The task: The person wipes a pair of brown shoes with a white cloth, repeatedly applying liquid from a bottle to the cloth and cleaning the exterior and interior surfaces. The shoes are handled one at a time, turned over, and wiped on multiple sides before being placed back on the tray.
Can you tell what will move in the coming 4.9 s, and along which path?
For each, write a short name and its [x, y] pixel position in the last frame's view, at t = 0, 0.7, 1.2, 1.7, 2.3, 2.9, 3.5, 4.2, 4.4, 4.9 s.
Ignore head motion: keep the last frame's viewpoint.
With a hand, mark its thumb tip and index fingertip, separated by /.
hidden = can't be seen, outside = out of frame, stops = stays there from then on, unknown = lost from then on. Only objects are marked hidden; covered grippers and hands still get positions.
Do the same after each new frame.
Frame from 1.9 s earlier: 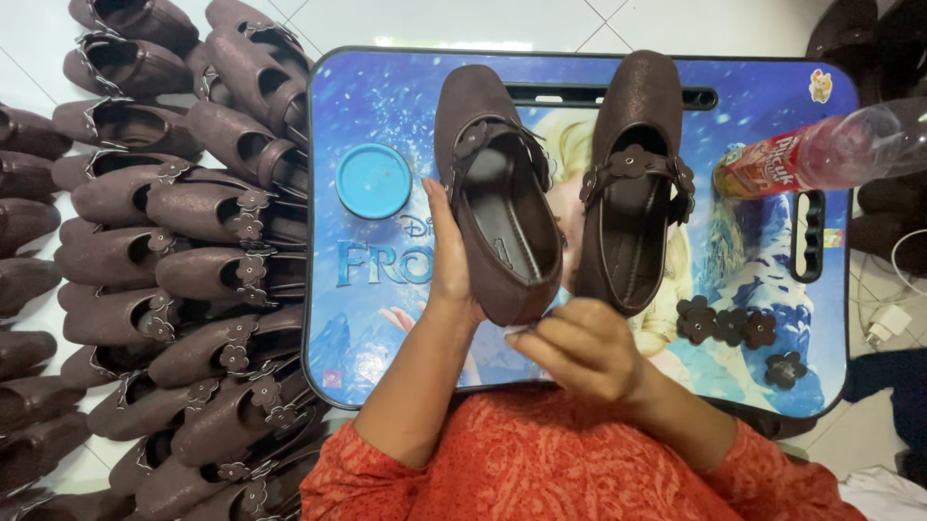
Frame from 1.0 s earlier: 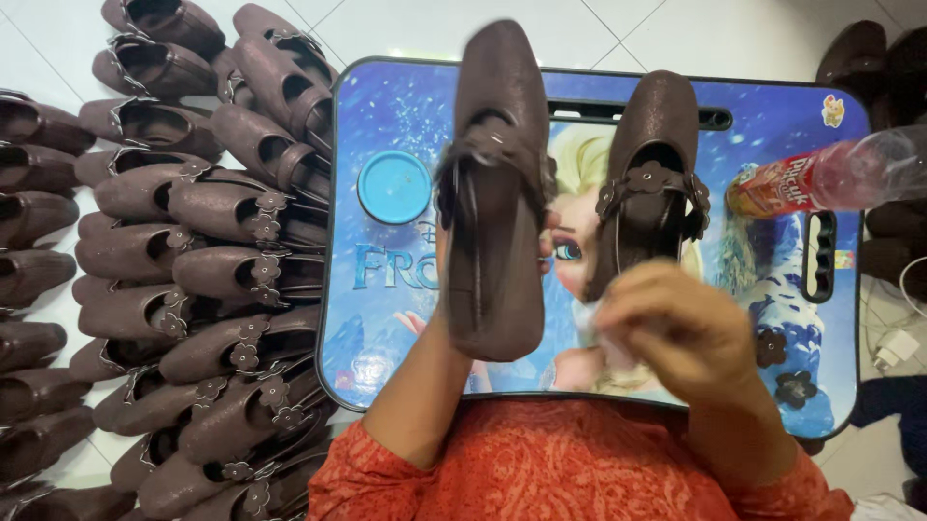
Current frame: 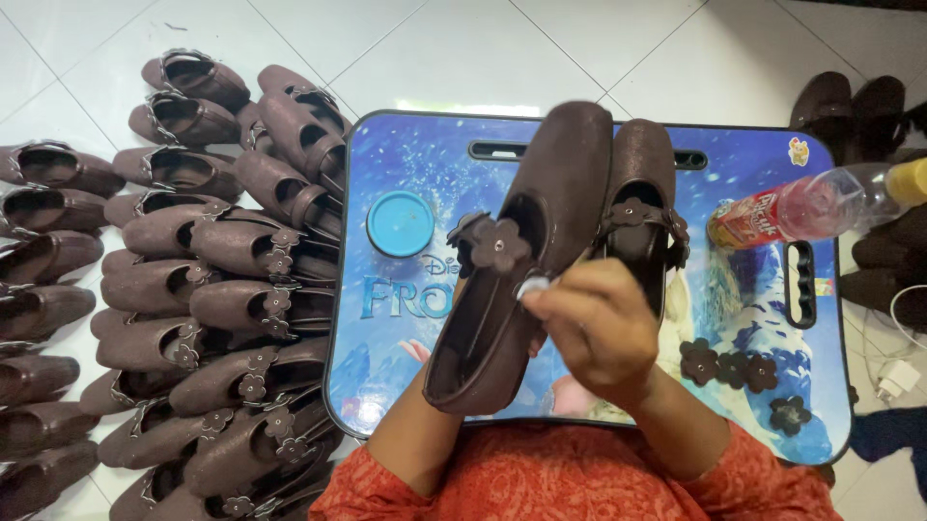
brown shoe with flower strap: [519, 258] [533, 266] [542, 259] [541, 258] [539, 242] [553, 247] [554, 266] [553, 269] [532, 249] [555, 244]
small white cloth: [533, 288] [620, 304] [568, 274] [628, 298] [567, 321] [555, 310] [624, 306] [657, 304] [592, 328] [565, 312]
left hand: [467, 247]/[538, 253] [458, 244]/[545, 263] [467, 246]/[550, 260] [459, 248]/[548, 251] [477, 270]/[524, 260] [505, 280]/[530, 276] [493, 287]/[537, 276] [475, 269]/[544, 273] [453, 260]/[535, 256] [475, 251]/[526, 266]
right hand: [546, 298]/[547, 291] [611, 308]/[617, 295] [562, 297]/[566, 279] [613, 302]/[624, 282] [571, 337]/[567, 318] [571, 327]/[566, 310] [615, 305]/[614, 288] [657, 294]/[652, 269] [597, 338]/[594, 311] [536, 320]/[528, 314]

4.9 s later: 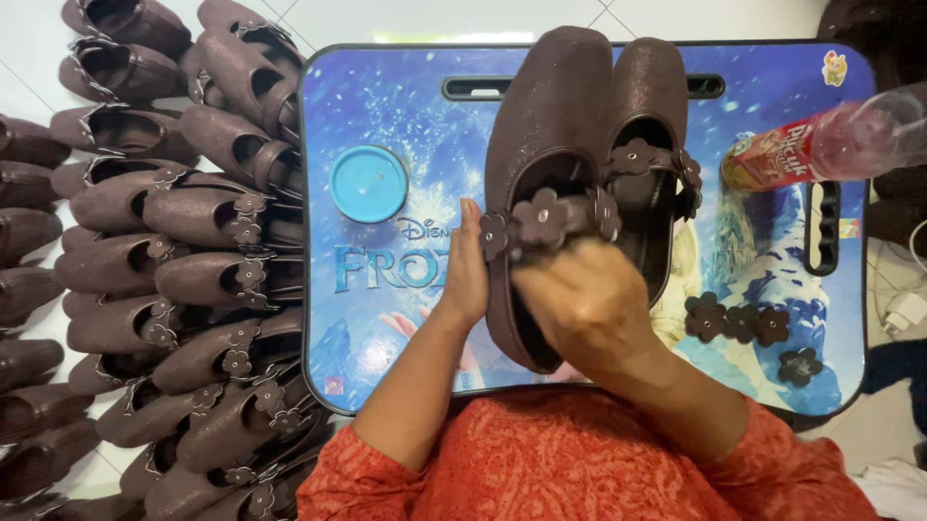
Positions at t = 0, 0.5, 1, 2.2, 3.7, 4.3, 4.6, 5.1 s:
brown shoe with flower strap: [547, 191] [563, 199] [557, 185] [533, 176] [522, 175] [528, 193] stops
small white cloth: [560, 272] [536, 258] [552, 269] hidden hidden hidden hidden hidden
left hand: [459, 204]/[517, 217] [482, 199]/[530, 238] [470, 195]/[520, 221] [463, 197]/[512, 219] [464, 195]/[505, 213] [468, 193]/[454, 150] [495, 201]/[489, 169] [450, 202]/[474, 167]
right hand: [528, 281]/[519, 275] [563, 290]/[556, 280] [553, 309]/[542, 304] [546, 240]/[551, 240] [647, 347]/[656, 349] [620, 326]/[630, 281] [623, 335]/[627, 293] [597, 358]/[598, 278]

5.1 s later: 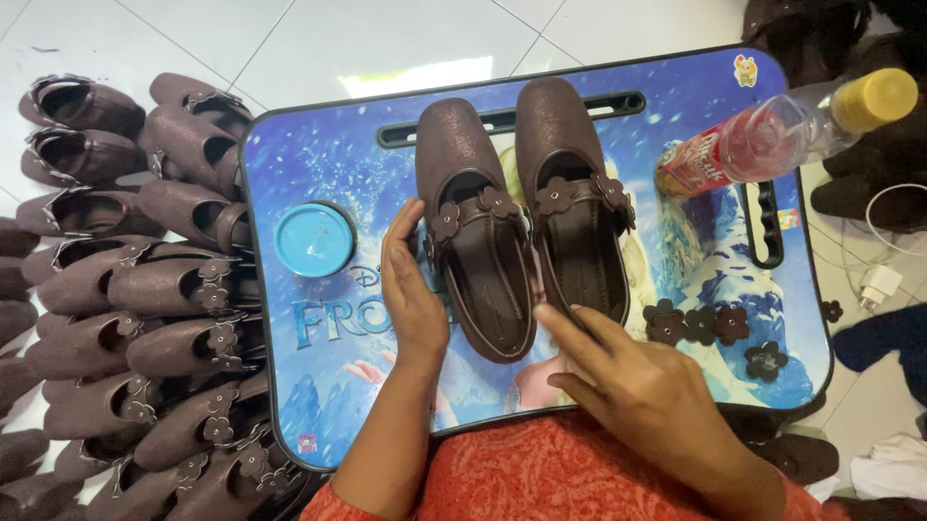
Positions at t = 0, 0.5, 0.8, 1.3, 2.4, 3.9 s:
left hand: [395, 247]/[419, 208] [403, 248]/[433, 210] [404, 248]/[434, 210] [419, 248]/[443, 207] [398, 262]/[419, 208] [330, 265]/[374, 214]
right hand: [561, 381]/[546, 303] [570, 369]/[514, 319] [558, 371]/[504, 313] [567, 180]/[600, 163] [523, 412]/[508, 328] outside

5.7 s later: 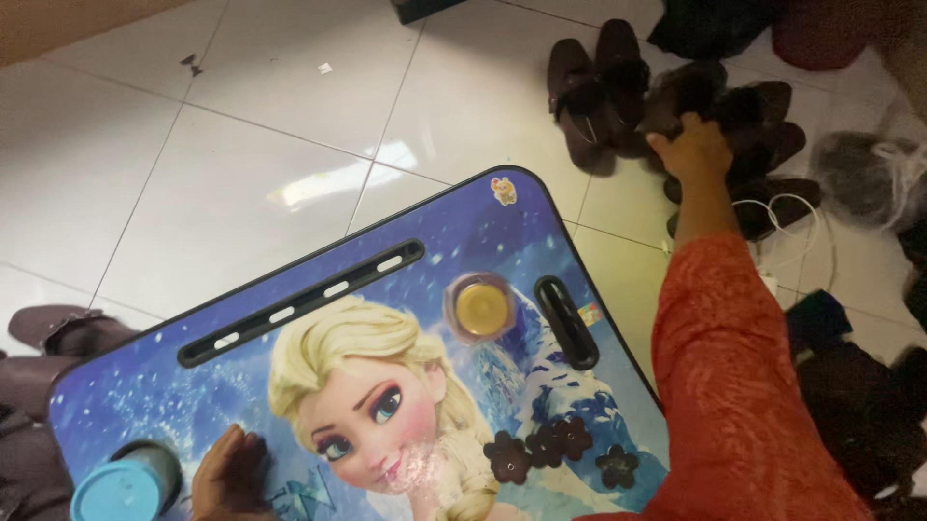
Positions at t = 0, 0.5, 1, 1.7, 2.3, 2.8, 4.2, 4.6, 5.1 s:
brown shoe with flower strap: [681, 101] [567, 162] [276, 319] [231, 437] [215, 446] stops
brown shoe with flower strap: [744, 109] [661, 174] [394, 382] [338, 411] [338, 411] [338, 411] [338, 411] [352, 405] [393, 410]
small white cloth: hidden hidden hidden [467, 487] outside outside [473, 462] [517, 269] [546, 289]
left hand: [212, 426]/[229, 406] [204, 504]/[257, 417] outside/[225, 452] [270, 507]/[189, 496] outside outside/[381, 519] outside/[372, 486] outside/[329, 505] [333, 461]/[312, 425]

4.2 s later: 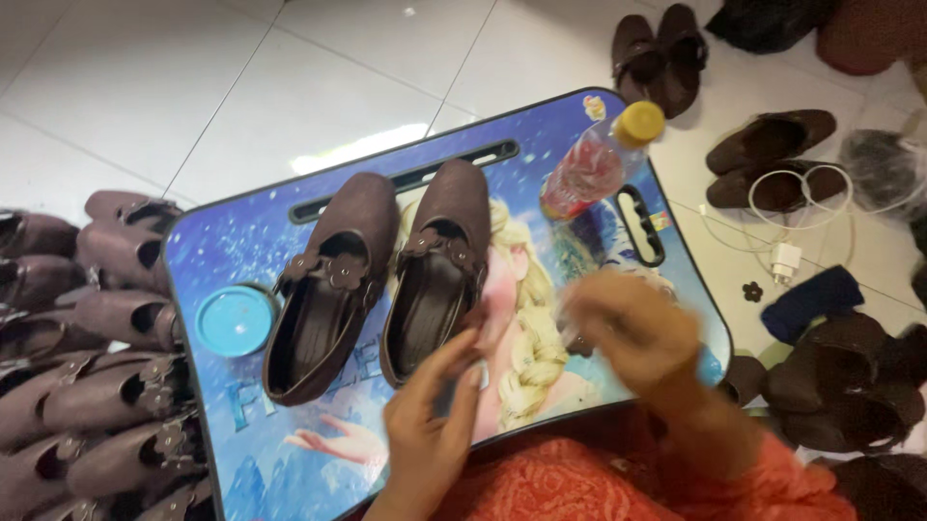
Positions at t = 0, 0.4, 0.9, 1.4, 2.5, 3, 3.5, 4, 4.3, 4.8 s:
brown shoe with flower strap: [439, 271] [439, 278] [466, 297] [460, 298] [477, 314] [476, 309] [440, 349] [451, 336] [482, 339] [472, 337]
small white cloth: [571, 301] [664, 98] [660, 149] [739, 222] [511, 216] [459, 240] [482, 213] [462, 228] [452, 236] [530, 278]
plastic bottle with red label and yellow cap: [597, 164] [597, 164] [597, 164] [694, 201] [607, 144] stops
left hand: [471, 373]/[461, 337] [443, 380]/[416, 355] [417, 325]/[395, 297] [439, 250]/[393, 229] [469, 299]/[444, 214] [487, 300]/[462, 208] [352, 230]/[422, 232] [374, 218]/[429, 232] [409, 219]/[451, 217] [398, 218]/[440, 229]
right hand: [575, 307]/[572, 290] [668, 114]/[672, 87] [620, 132]/[646, 118] [778, 161]/[746, 156] [531, 225]/[523, 200] [470, 267]/[464, 253] [489, 236]/[476, 205] [514, 344]/[492, 337] [467, 248]/[457, 231] [541, 298]/[525, 284]

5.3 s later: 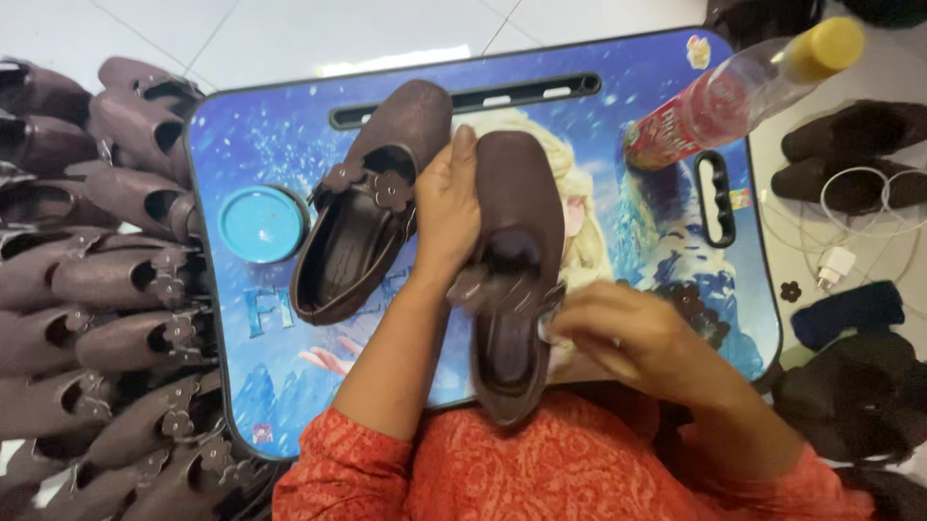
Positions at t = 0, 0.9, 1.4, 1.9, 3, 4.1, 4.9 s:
brown shoe with flower strap: [511, 275] [527, 261] [532, 268] [525, 273] [518, 269] [458, 228] [469, 270]
small white cloth: [547, 329] [552, 318] [555, 310] [830, 82] [798, 209] [816, 98] [541, 273]
plastic bottle with red label and yellow cap: [731, 98] [731, 98] [731, 98] [731, 98] [751, 165] [706, 121] [705, 121]
left hand: [460, 135]/[499, 156] [511, 155]/[513, 139] [502, 155]/[506, 144] [491, 245]/[489, 194] [528, 395]/[497, 339] [397, 315]/[417, 271] [483, 358]/[382, 361]
right hand: [581, 336]/[566, 321] [546, 345]/[535, 340] [586, 319]/[576, 303] [851, 99]/[856, 82] [873, 159]/[843, 148] [805, 123]/[822, 76] [555, 281]/[552, 257]

